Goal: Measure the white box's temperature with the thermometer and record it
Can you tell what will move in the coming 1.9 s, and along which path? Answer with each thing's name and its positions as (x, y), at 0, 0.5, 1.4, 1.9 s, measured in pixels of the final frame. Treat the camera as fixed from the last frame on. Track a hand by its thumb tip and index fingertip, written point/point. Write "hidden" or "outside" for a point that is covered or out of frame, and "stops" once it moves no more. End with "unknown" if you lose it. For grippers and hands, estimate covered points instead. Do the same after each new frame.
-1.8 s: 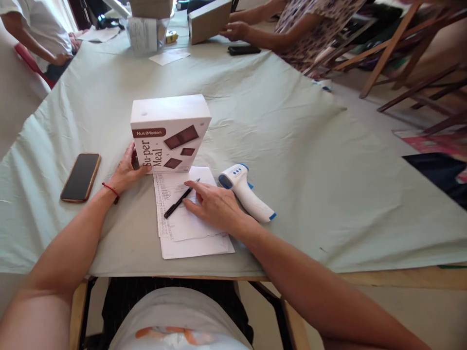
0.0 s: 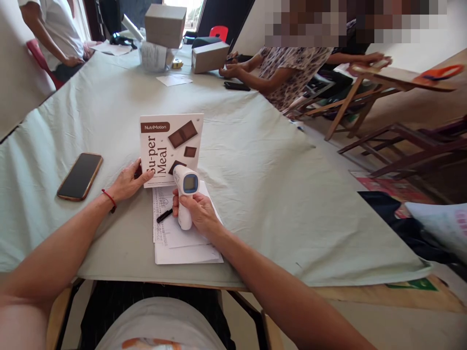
white Super Meal box: (171, 149) (170, 147) (164, 142) (156, 138)
white and blue infrared thermometer: (185, 193) (186, 194) (198, 193) (198, 192)
left hand: (155, 172)/(151, 169) (160, 179)/(151, 166) (153, 174)/(137, 150) (146, 168)/(136, 165)
right hand: (176, 197)/(174, 197) (174, 195)/(175, 199) (185, 192)/(182, 193) (184, 189)/(185, 193)

